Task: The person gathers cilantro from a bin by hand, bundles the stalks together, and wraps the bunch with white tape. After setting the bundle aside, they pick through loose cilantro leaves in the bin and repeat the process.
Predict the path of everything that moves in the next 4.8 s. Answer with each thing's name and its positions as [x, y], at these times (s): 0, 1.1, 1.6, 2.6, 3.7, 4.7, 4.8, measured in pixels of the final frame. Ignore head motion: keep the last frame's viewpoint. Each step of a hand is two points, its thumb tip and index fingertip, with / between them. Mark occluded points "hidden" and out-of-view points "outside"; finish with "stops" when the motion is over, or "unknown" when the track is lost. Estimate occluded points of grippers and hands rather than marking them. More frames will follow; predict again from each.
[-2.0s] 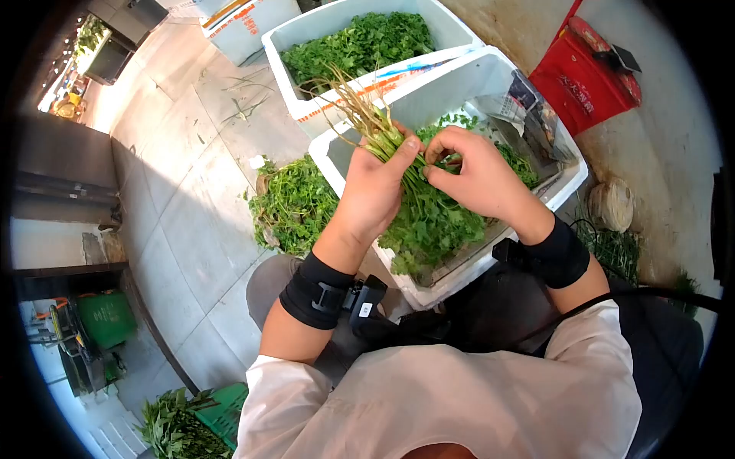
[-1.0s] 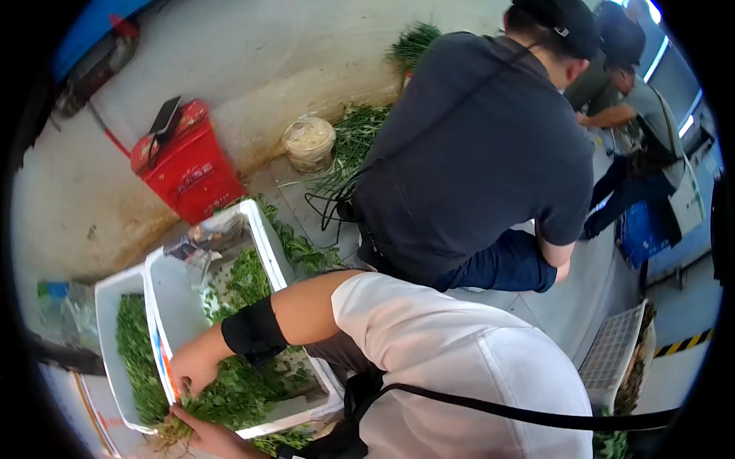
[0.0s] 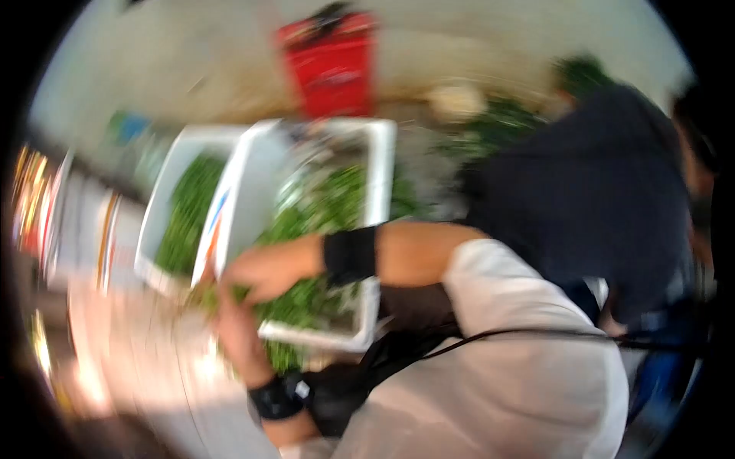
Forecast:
bunch of cilantro with roots: [258, 298] [190, 344] [194, 354] [196, 337] [193, 340] [202, 357] [204, 354]
single cilantro stalk: hidden hidden hidden hidden [300, 232] [259, 248] [256, 255]
left hand: [239, 281]/[220, 261] [179, 325]/[179, 333] [179, 342]/[180, 350] [184, 325]/[188, 333] [190, 325]/[188, 334] [181, 333]/[187, 338] [184, 332]/[187, 331]
right hand: [252, 302]/[228, 286] [269, 226]/[269, 220] [305, 283]/[280, 289] [302, 210]/[296, 194] [300, 229]/[299, 223] [258, 240]/[256, 235] [254, 246]/[253, 242]

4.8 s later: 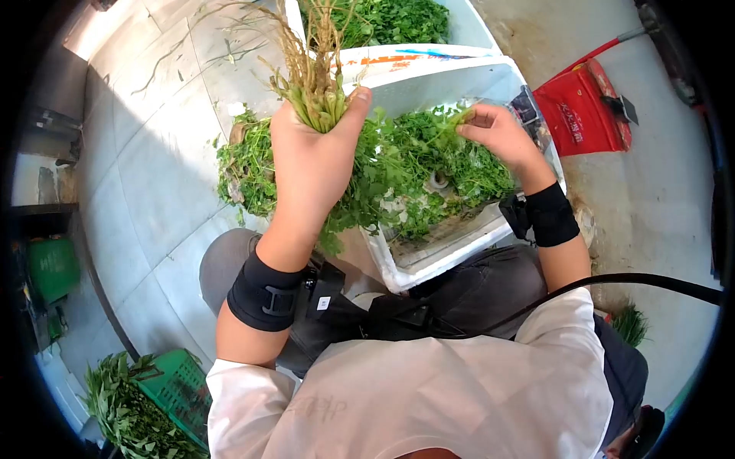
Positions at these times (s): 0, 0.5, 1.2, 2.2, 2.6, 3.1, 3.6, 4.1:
bunch of cilantro with roots: [335, 138] [399, 163] [400, 152] [421, 165] [429, 174] [426, 166] [432, 166] [424, 155]
single cilantro stalk: [448, 132] [459, 138] [472, 136] [486, 151] [495, 152] [492, 155] [486, 161] [494, 151]
left hand: [366, 90]/[357, 91] [425, 128]/[416, 117] [426, 105]/[423, 107] [446, 121]/[442, 120] [457, 141]/[451, 142] [451, 130]/[446, 125] [460, 127]/[453, 121] [441, 118]/[440, 116]
right hand: [462, 128]/[459, 122] [458, 132]/[466, 121] [482, 114]/[470, 115] [457, 147]/[452, 124] [470, 141]/[468, 125] [469, 139]/[463, 128] [456, 153]/[451, 141] [463, 151]/[461, 125]

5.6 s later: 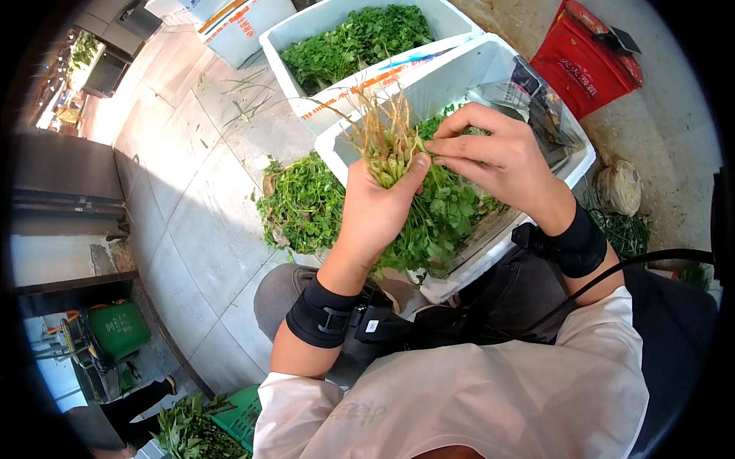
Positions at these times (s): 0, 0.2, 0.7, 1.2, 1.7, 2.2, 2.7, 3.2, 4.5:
bunch of cilantro with roots: [404, 189] [405, 190] [410, 189] [425, 202] [402, 185] [397, 183] [402, 185] [405, 186] [409, 180]
single cilantro stalk: [436, 166] [438, 170] [444, 178] [457, 203] [436, 166] [435, 162] [441, 169] [440, 170] hidden
left hand: [422, 152]/[423, 159] [424, 155]/[423, 163] [423, 147]/[423, 151] [448, 171]/[444, 165] [407, 143]/[412, 141] [400, 139]/[405, 131] [412, 146]/[416, 137] [420, 144]/[423, 138] [416, 138]/[416, 130]
right hand: [445, 157]/[437, 142] [447, 155]/[440, 143] [444, 150]/[440, 140] [461, 112]/[461, 104] [447, 148]/[432, 136] [447, 155]/[428, 150] [451, 164]/[430, 158] [445, 153]/[443, 152] [436, 169]/[427, 143]

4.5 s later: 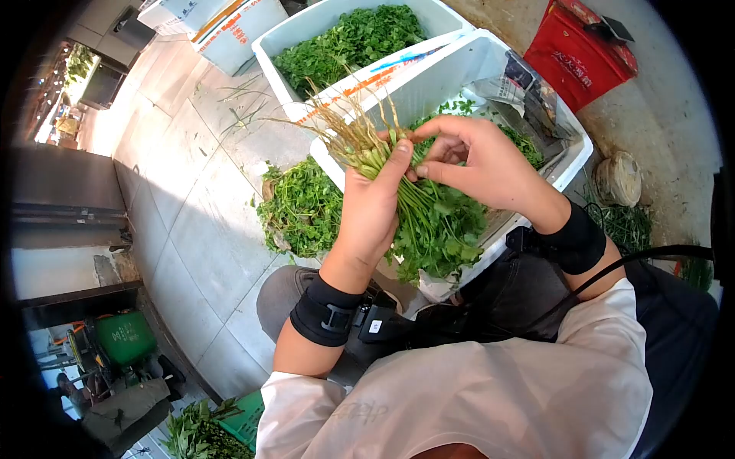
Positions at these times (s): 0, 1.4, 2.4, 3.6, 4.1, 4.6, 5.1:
bunch of cilantro with roots: [400, 181] [389, 176] [392, 188] [399, 168] [389, 154] [325, 139] [317, 139]
left hand: [404, 140]/[404, 132] [380, 131]/[384, 132] [400, 137]/[402, 141] [402, 127]/[401, 129] [402, 121]/[391, 124] [315, 107]/[312, 115] [307, 111]/[312, 122]
right hand: [426, 169]/[417, 144] [424, 176]/[415, 157] [418, 166]/[413, 160] [435, 186]/[426, 168] [512, 70]/[501, 62] [442, 168]/[441, 156] [433, 162]/[436, 159]

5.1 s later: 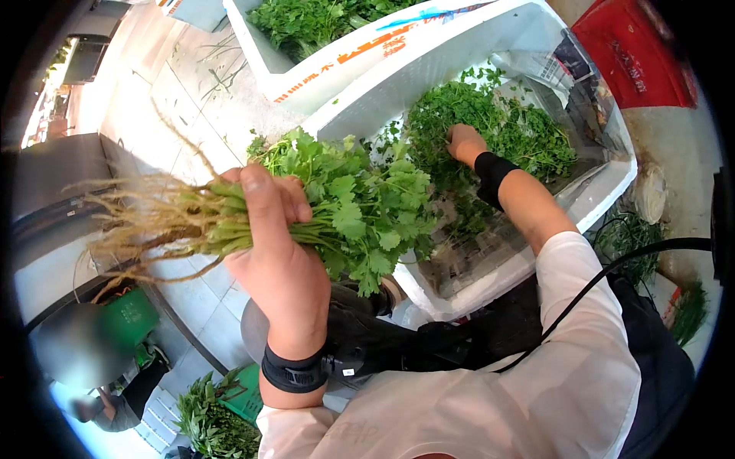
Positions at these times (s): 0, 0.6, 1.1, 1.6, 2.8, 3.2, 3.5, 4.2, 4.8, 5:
bunch of cilantro with roots: [276, 218] [297, 247] [389, 248] [430, 277] [433, 287] [433, 296] [437, 303] [446, 298] [435, 257] [428, 252]
single cilantro stalk: [450, 140] [498, 132] [520, 167] [499, 258] [500, 272] [493, 283] [496, 296] [508, 288] [502, 279] [501, 266]
left hand: [250, 165]/[264, 179] [281, 172]/[294, 190] [424, 203]/[417, 189] [485, 250]/[480, 219] [483, 248]/[480, 227] [479, 244]/[482, 231] [487, 262]/[489, 243] [495, 257]/[499, 231] [479, 248]/[480, 208] [466, 245]/[472, 213]
right hand: [450, 143]/[454, 139] [506, 120]/[516, 115] [535, 144]/[547, 131] [509, 233]/[503, 179] [518, 268]/[519, 262] [521, 284]/[521, 288] [524, 288]/[523, 289] [531, 274]/[529, 264] [519, 266]/[518, 244] [514, 247]/[507, 218]

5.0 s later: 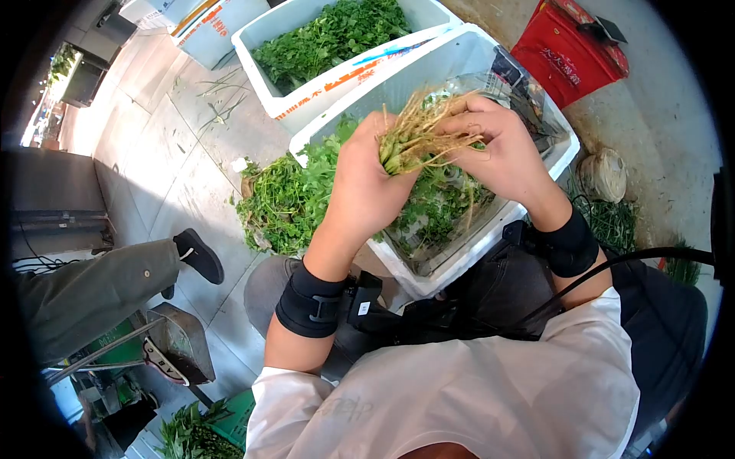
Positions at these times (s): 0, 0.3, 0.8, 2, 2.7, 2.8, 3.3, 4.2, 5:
bunch of cilantro with roots: [393, 163] [399, 169] [409, 172] [403, 167] [396, 163] [393, 156] [357, 153] [274, 163] [283, 148]
single cilantro stalk: [442, 161] [433, 144] [436, 156] hidden hidden hidden hidden hidden hidden
left hand: [417, 155]/[415, 131] [423, 141]/[421, 125] [434, 146]/[436, 138] [421, 131]/[422, 120] [406, 120]/[410, 114] [403, 118]/[406, 111] [380, 112]/[363, 108] [262, 129]/[264, 142] [274, 123]/[272, 134]
right hand: [445, 143]/[435, 127] [444, 136]/[434, 123] [450, 135]/[443, 120] [432, 150]/[421, 128] [420, 161]/[409, 128] [427, 156]/[421, 127] [477, 109]/[460, 98] [417, 162]/[411, 140] [412, 200]/[391, 193]

